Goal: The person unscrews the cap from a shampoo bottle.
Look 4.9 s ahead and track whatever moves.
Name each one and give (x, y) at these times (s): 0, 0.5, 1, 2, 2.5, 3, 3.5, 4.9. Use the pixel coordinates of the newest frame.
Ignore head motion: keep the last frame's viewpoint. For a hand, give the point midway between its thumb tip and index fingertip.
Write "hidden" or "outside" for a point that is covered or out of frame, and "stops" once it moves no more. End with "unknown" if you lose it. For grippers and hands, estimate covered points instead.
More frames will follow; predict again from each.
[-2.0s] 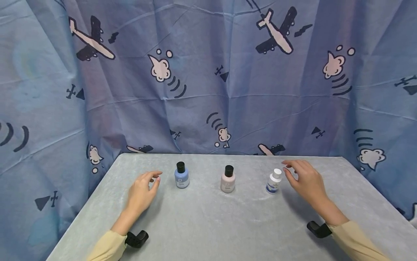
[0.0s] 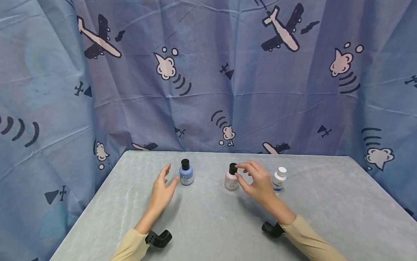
black cap of the blue bottle: (185, 164) (185, 164) (185, 164) (185, 164) (185, 164) (186, 165) (191, 168) (194, 166)
left hand: (181, 170) (184, 167) (187, 168) (191, 171) (193, 171) (194, 172) (197, 173) (199, 172)
right hand: (244, 171) (232, 170) (223, 169) (208, 169) (205, 168) (203, 167) (200, 168) (199, 164)

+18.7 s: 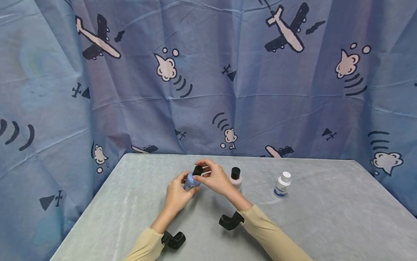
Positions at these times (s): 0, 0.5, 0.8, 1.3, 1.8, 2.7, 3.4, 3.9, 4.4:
right hand: (201, 170) (203, 171) (203, 171) (203, 171) (204, 170) (206, 170) (206, 171) (208, 172) (207, 178)

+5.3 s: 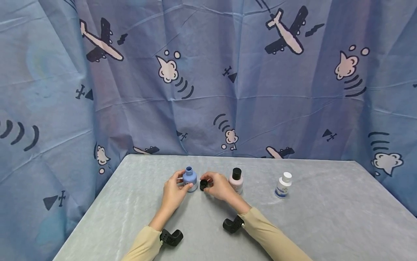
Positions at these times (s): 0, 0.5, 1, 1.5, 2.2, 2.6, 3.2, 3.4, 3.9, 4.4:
left hand: (196, 176) (196, 177) (196, 177) (196, 177) (201, 180) (214, 187) (228, 191) (232, 189) (239, 179) (243, 180)
right hand: (210, 184) (209, 185) (209, 185) (210, 185) (217, 186) (229, 190) (253, 188) (256, 185) (253, 180) (249, 177)

